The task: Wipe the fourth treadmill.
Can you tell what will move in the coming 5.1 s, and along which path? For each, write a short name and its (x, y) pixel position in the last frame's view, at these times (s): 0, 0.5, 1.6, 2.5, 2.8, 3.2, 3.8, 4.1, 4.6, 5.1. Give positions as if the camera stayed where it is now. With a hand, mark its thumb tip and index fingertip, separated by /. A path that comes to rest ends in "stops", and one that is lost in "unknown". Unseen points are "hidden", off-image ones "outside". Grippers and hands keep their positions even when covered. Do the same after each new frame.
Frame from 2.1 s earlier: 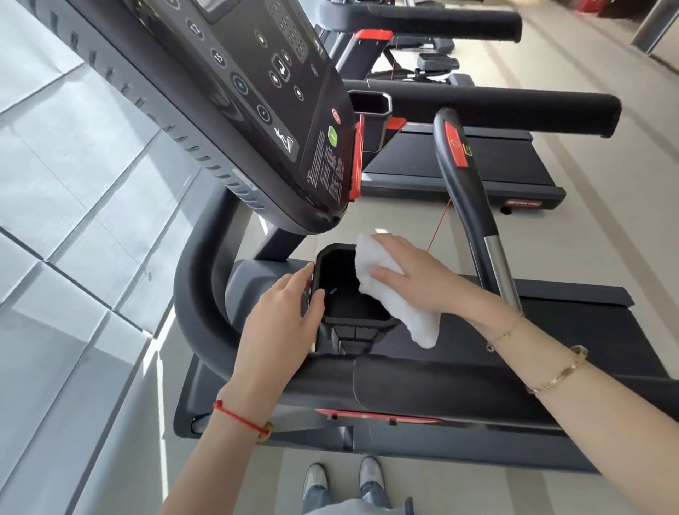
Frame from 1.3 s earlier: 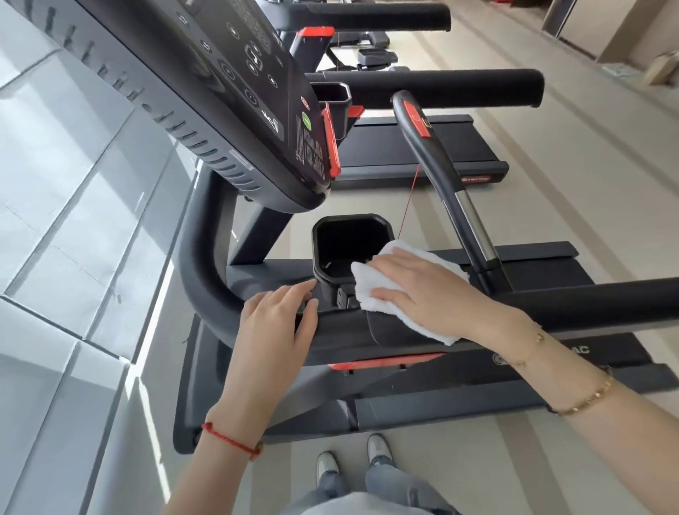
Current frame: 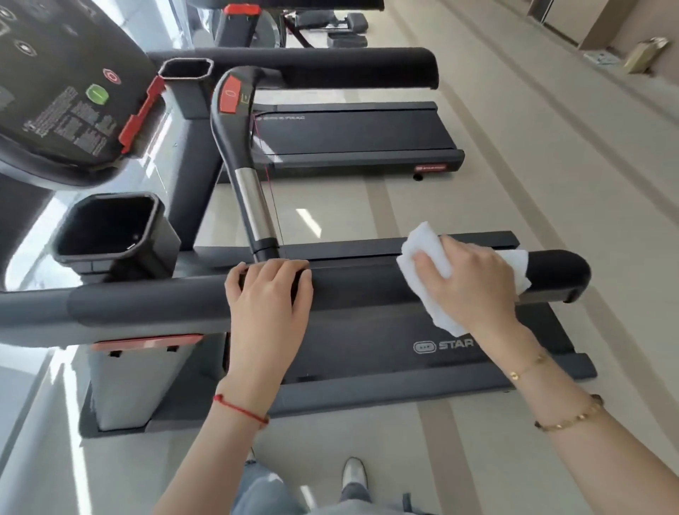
white towel: (454, 278) (488, 274) (576, 276) (462, 273) (371, 279) (250, 289) (138, 298) (153, 214) (164, 216) (166, 232)
left hand: (301, 274)/(303, 268) (335, 267)/(340, 264) (449, 259)/(446, 257) (370, 263)/(371, 259) (286, 269)/(292, 262) (150, 279)/(163, 271) (73, 270)/(87, 257) (66, 235)/(57, 209) (72, 226)/(59, 201) (69, 231)/(62, 201)
right hand: (429, 249)/(448, 269) (458, 246)/(476, 267) (558, 248)/(552, 252) (431, 259)/(439, 257) (334, 269)/(347, 260) (202, 277)/(230, 265) (85, 281)/(121, 266) (116, 187)/(138, 168) (123, 200)/(114, 185) (138, 208)/(151, 184)

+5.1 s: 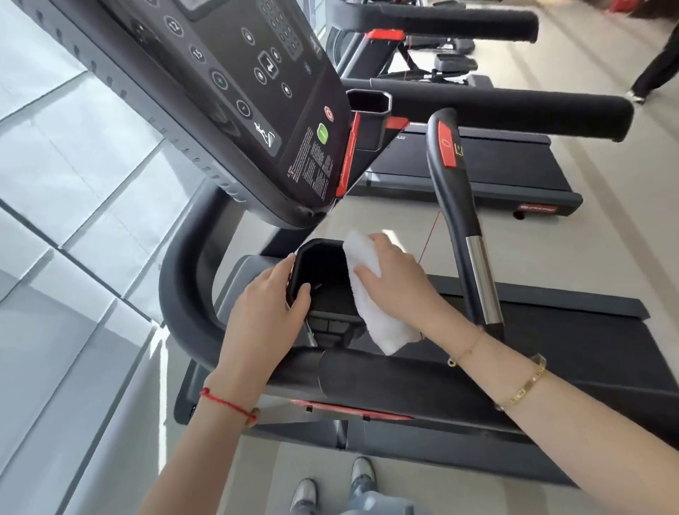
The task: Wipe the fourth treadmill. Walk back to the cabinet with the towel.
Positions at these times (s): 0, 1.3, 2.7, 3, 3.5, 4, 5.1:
white towel: (377, 292) (375, 279) (372, 329) (431, 420) outside hidden outside
left hand: (306, 284)/(298, 250) (301, 283)/(295, 252) (282, 308)/(292, 286) (323, 326)/(337, 299) outside outside outside
right hand: (358, 264)/(366, 237) (345, 255)/(355, 237) (349, 332)/(353, 310) (416, 385)/(437, 343) outside unknown

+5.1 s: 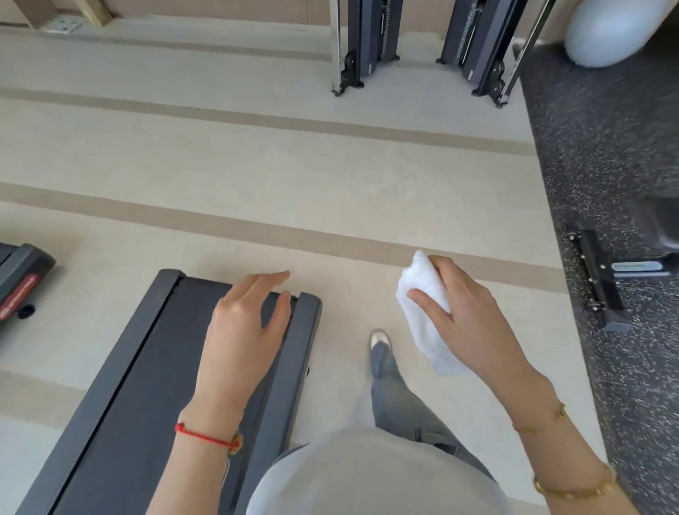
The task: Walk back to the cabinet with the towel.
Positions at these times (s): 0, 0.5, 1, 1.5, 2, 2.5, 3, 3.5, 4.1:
white towel: (426, 311) (374, 105) (285, 32) outside outside outside outside outside outside
left hand: (282, 297)/(287, 276) (285, 110)/(285, 101) (221, 39)/(219, 35) outside outside outside outside outside outside
right hand: (414, 289)/(421, 269) (362, 90)/(363, 84) (273, 17)/(273, 17) outside outside outside outside outside outside

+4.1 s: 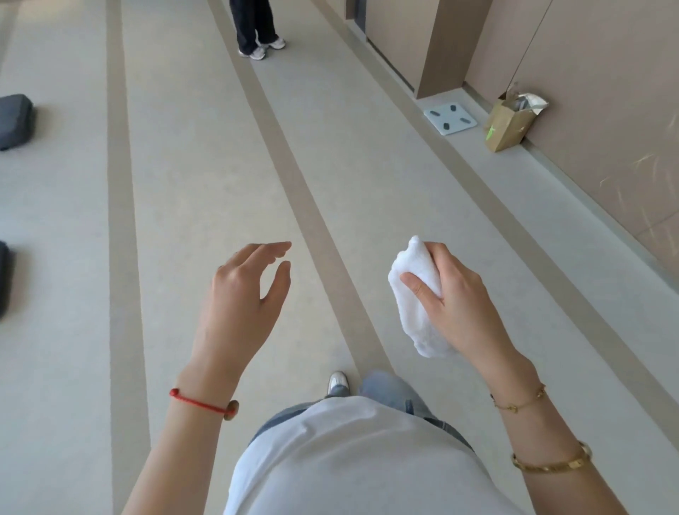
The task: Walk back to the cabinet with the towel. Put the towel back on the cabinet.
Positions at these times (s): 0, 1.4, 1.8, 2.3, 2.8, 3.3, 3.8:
white towel: (418, 296) outside outside outside outside outside outside
left hand: (281, 265)/(287, 248) outside outside outside outside outside outside
right hand: (407, 271)/(414, 251) outside outside outside outside outside outside

